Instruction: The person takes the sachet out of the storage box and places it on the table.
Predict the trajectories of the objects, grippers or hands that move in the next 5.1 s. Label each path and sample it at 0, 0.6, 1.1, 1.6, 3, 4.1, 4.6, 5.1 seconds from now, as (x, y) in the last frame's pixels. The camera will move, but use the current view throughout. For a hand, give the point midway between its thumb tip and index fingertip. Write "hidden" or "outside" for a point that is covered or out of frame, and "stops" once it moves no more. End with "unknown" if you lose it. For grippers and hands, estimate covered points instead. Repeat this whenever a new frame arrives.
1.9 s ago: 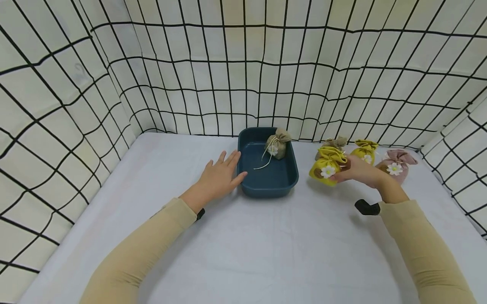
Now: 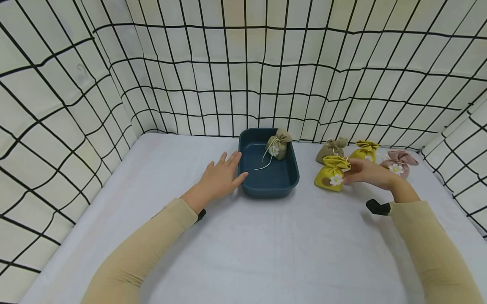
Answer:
beige drawstring sachet with white flower: (279, 145) (279, 145) (279, 145) (279, 145) (278, 145) (271, 151) stops
right hand: (331, 173) (339, 157) (335, 139) (311, 123) (274, 132) (264, 141) (259, 143) (259, 145)

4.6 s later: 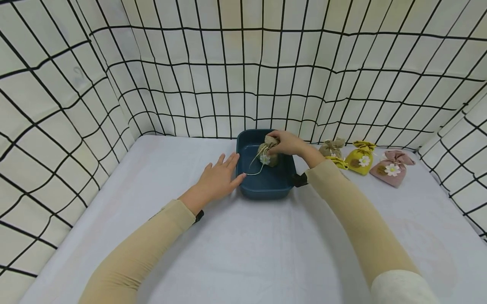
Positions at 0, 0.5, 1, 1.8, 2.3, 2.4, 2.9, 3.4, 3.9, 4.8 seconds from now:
beige drawstring sachet with white flower: (268, 152) (267, 152) (266, 152) (265, 152) (265, 148) (266, 146) (269, 141) (274, 140) (278, 141) (293, 143)
right hand: (257, 144) (256, 147) (257, 149) (255, 151) (256, 148) (256, 146) (260, 140) (264, 139) (268, 139) (283, 142)

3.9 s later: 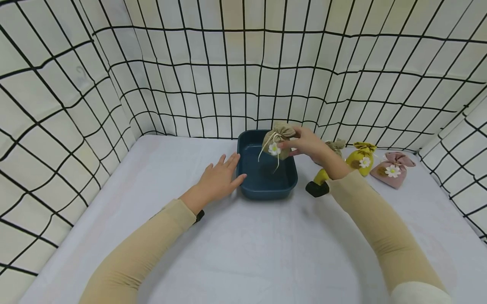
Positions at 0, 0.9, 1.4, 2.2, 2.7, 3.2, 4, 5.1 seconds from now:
beige drawstring sachet with white flower: (279, 142) (294, 143) (305, 146) (328, 152) (348, 155) (365, 161) (375, 176) (367, 184)
right hand: (269, 139) (284, 143) (296, 144) (321, 151) (340, 154) (359, 161) (370, 177) (361, 182)

